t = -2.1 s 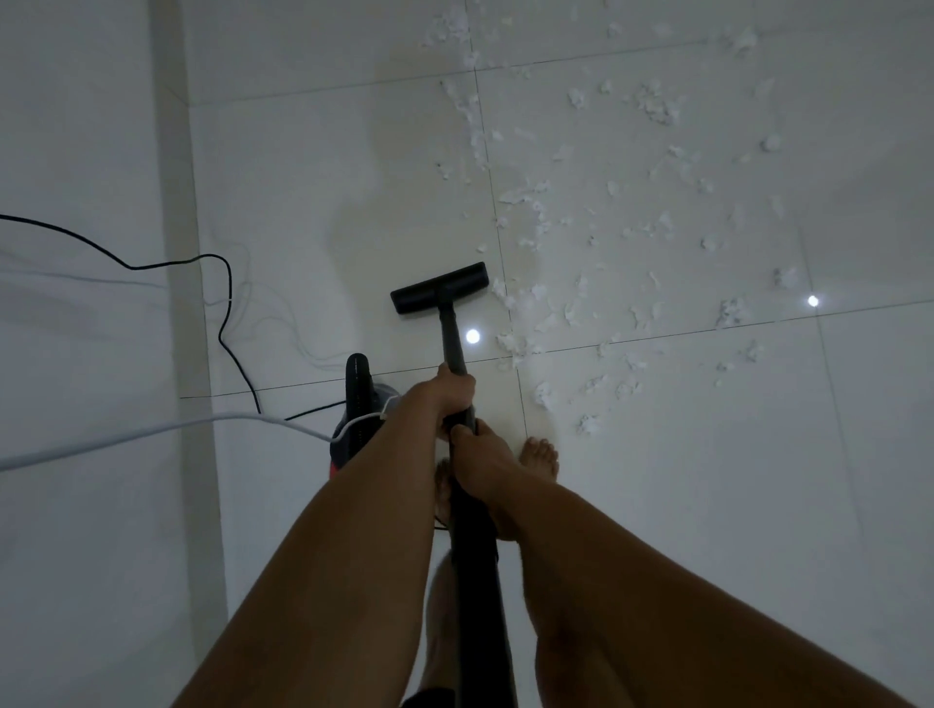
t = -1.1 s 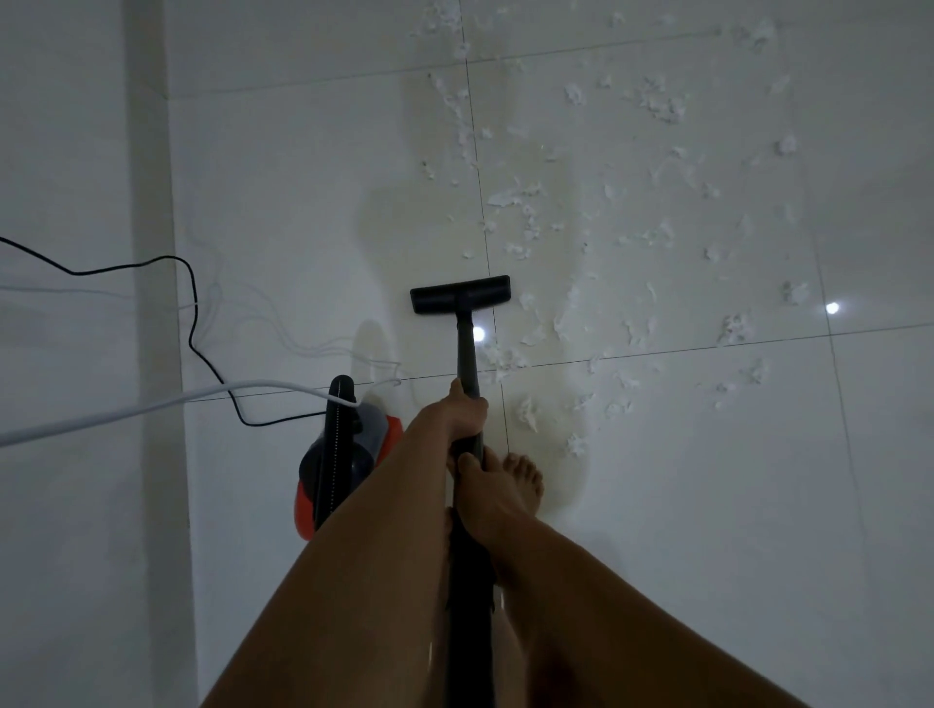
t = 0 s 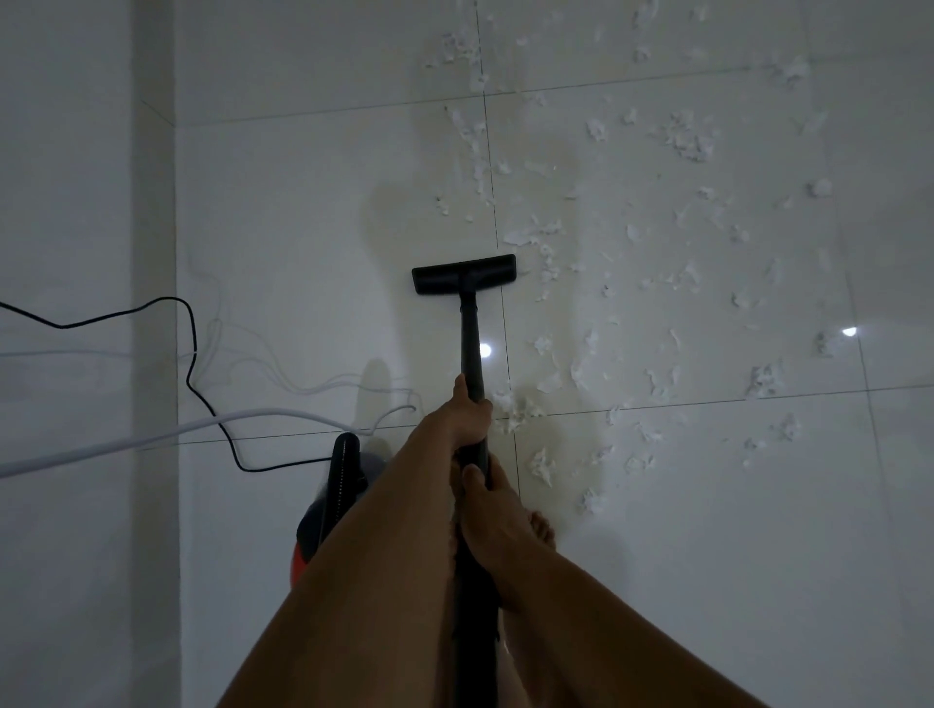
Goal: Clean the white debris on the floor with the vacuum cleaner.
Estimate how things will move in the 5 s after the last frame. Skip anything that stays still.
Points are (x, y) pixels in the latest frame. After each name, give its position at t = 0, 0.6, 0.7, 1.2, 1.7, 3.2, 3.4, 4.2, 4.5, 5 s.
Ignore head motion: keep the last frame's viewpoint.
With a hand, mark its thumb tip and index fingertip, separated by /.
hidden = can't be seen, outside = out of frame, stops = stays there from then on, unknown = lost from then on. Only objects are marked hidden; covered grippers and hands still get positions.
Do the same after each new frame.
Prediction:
black vacuum wand with floor nozzle: (471, 365) (456, 297) (453, 289) (452, 289) (468, 320) (452, 239) (449, 226) (441, 184) (438, 182) (449, 235)
red and black vacuum canister: (324, 530) (335, 464) (339, 444) (340, 454) (341, 465) hidden hidden (393, 451) (389, 456) hidden
left hand: (487, 403)/(459, 374) (468, 340)/(446, 316) (466, 333)/(445, 309) (464, 327)/(442, 304) (481, 359)/(455, 332) (464, 276)/(443, 253) (462, 265)/(441, 243) (451, 223)/(431, 201) (449, 221)/(428, 200) (462, 278)/(440, 254)
right hand: (475, 469)/(477, 440) (445, 380)/(444, 371) (442, 371)/(440, 363) (435, 370)/(427, 366) (464, 416)/(456, 397) (438, 310)/(431, 308) (435, 296)/(437, 288) (431, 253)/(433, 241) (427, 253)/(424, 236) (434, 305)/(422, 301)

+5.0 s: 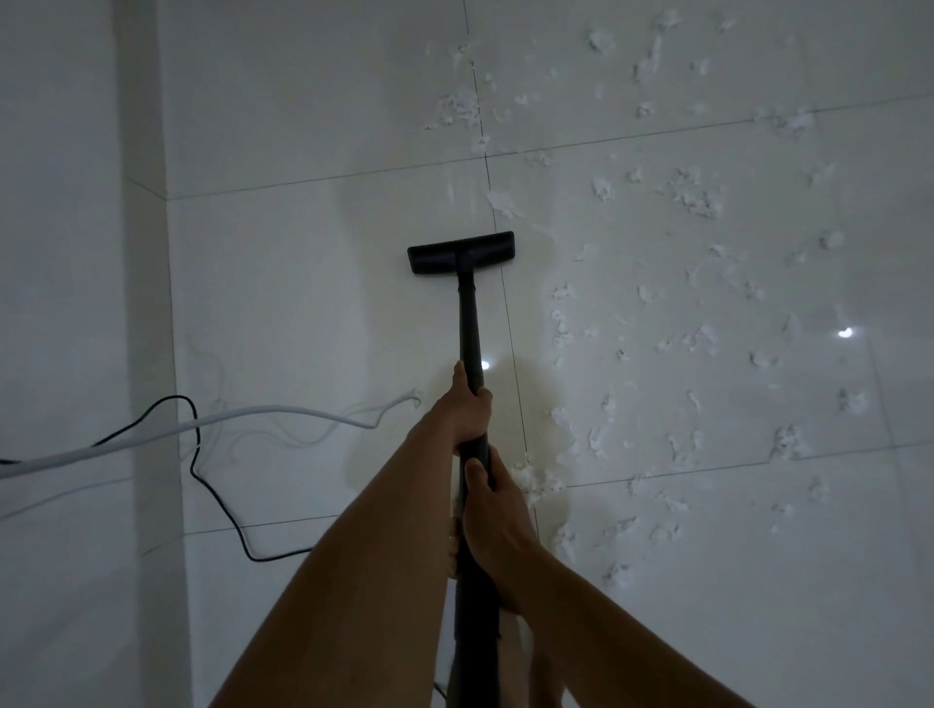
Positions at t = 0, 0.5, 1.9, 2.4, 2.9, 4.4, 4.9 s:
black vacuum wand with floor nozzle: (471, 358) (475, 351) (451, 182) (445, 141) (431, 64) outside outside
left hand: (485, 391)/(458, 359) (487, 387)/(462, 357) (460, 210)/(438, 189) (455, 165)/(433, 151) (444, 122)/(424, 111) outside outside

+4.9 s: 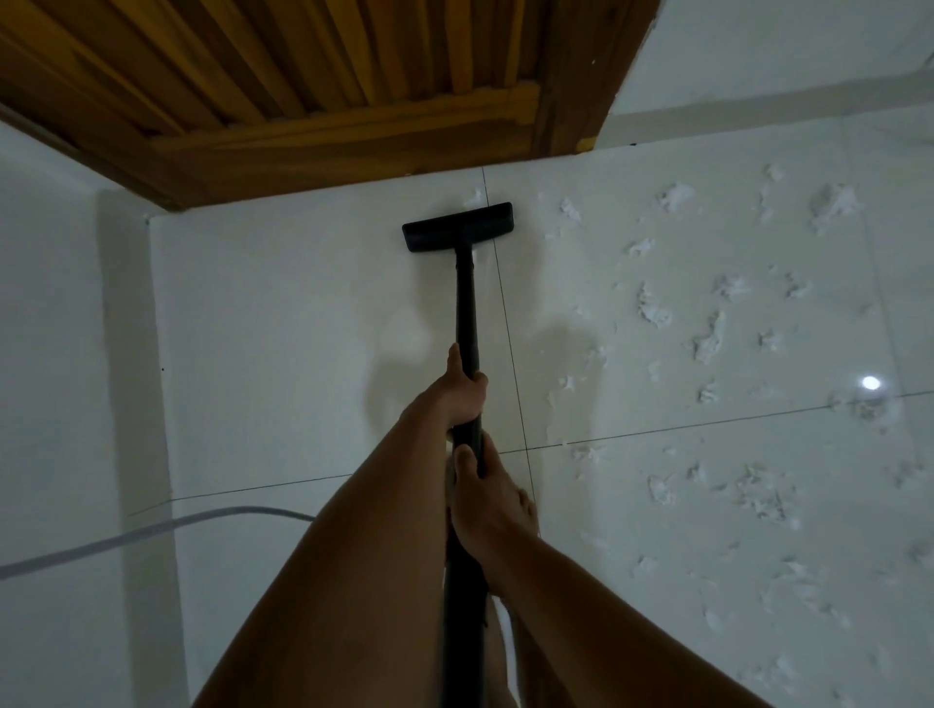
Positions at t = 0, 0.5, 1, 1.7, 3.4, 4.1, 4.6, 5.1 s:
black vacuum wand with floor nozzle: (467, 342) (459, 298) (428, 242) (461, 267) (467, 455) (487, 648) outside outside
left hand: (478, 374)/(453, 341) (471, 335)/(447, 306) (448, 280)/(432, 264) (476, 304)/(448, 281) (485, 490)/(461, 456) (501, 648)/(470, 593) outside/(485, 694) outside
right hand: (475, 444)/(467, 428) (452, 388)/(446, 372) (424, 314)/(417, 302) (454, 352)/(442, 346) unknown

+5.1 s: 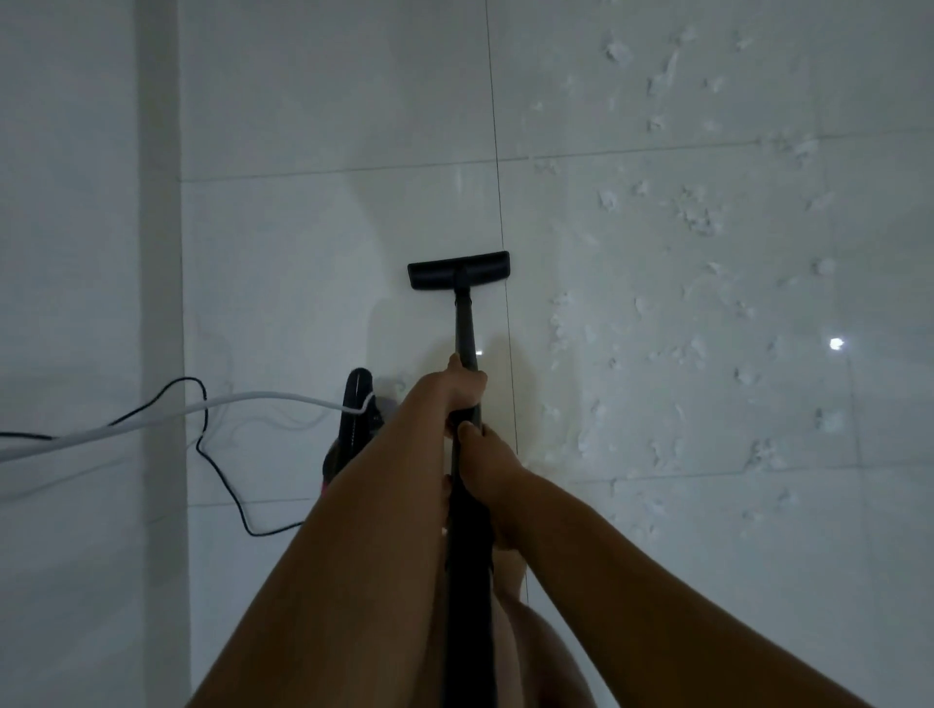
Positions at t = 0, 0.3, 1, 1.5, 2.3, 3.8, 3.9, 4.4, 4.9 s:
black vacuum wand with floor nozzle: (466, 349) (476, 427) (488, 585) (506, 621) outside outside outside outside outside
red and black vacuum canister: (355, 460) (368, 497) (382, 625) (406, 658) outside outside outside outside outside
left hand: (476, 376)/(454, 360) (486, 449)/(464, 426) (500, 600)/(468, 556) (511, 624)/(487, 586) outside/(504, 660) outside outside outside outside/(557, 675)
right hand: (462, 422)/(460, 422) (474, 524)/(466, 515) outside/(498, 691) outside outside outside outside outside outside

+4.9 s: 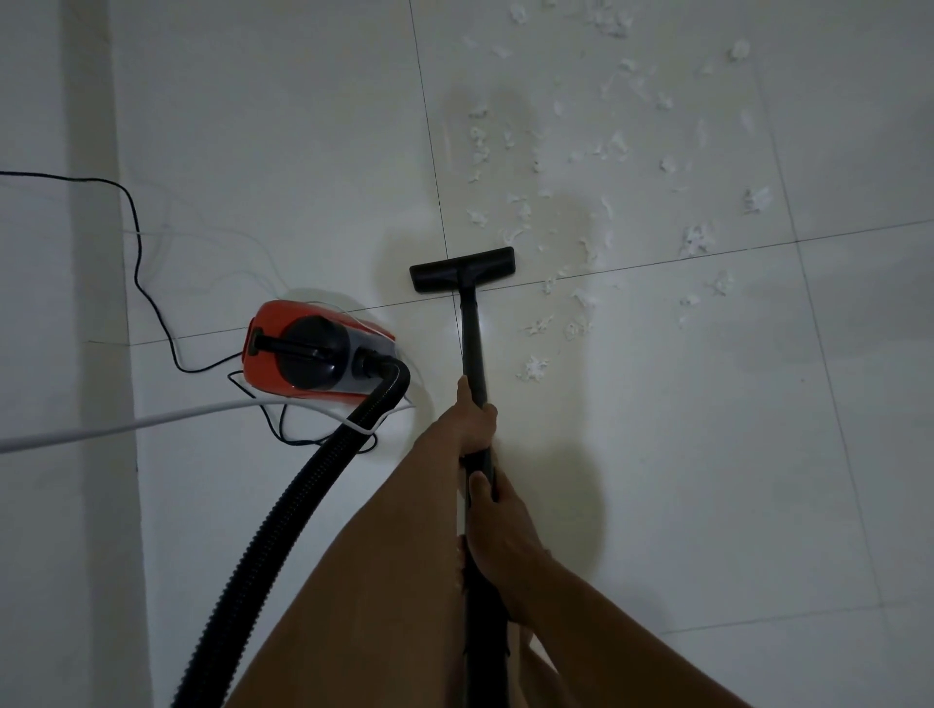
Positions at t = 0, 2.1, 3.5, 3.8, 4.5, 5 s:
black vacuum wand with floor nozzle: (473, 368) (495, 251) (461, 119) (451, 81) (428, 7) outside
red and black vacuum canister: (315, 352) (330, 302) (312, 228) (296, 197) (260, 131) hidden
left hand: (489, 408)/(460, 374) (513, 293)/(476, 276) (475, 172)/(451, 153) (465, 135)/(442, 119) (444, 64)/(423, 52) outside
right hand: (483, 467)/(481, 453) (529, 311)/(536, 300) (458, 168)/(446, 194) (445, 123)/(431, 136) (430, 31)/(459, 18) outside/(436, 47)

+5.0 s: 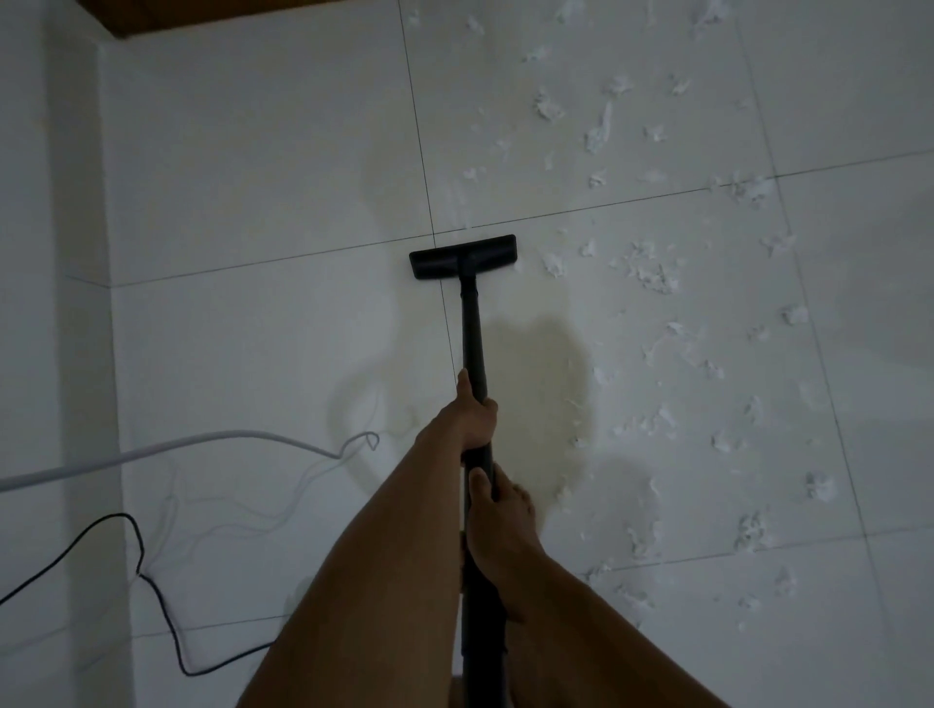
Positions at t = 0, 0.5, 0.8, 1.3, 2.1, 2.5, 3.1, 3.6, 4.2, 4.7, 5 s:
black vacuum wand with floor nozzle: (473, 365) (469, 303) (462, 263) (449, 218) (426, 134) (429, 109) (421, 9) outside outside outside outside
left hand: (489, 401)/(460, 368) (485, 344)/(457, 315) (478, 307)/(449, 281) (466, 265)/(440, 241) (442, 185)/(420, 167) (443, 136)/(419, 120) (437, 74)/(416, 63) (434, 49)/(413, 39) (427, 6)/(409, 0) (450, 11)/(430, 7) (457, 35)/(435, 32)
right hand: (490, 456)/(483, 462) (473, 393)/(470, 383) (465, 350)/(460, 345) (448, 296)/(444, 297) (421, 186)/(418, 193) unknown

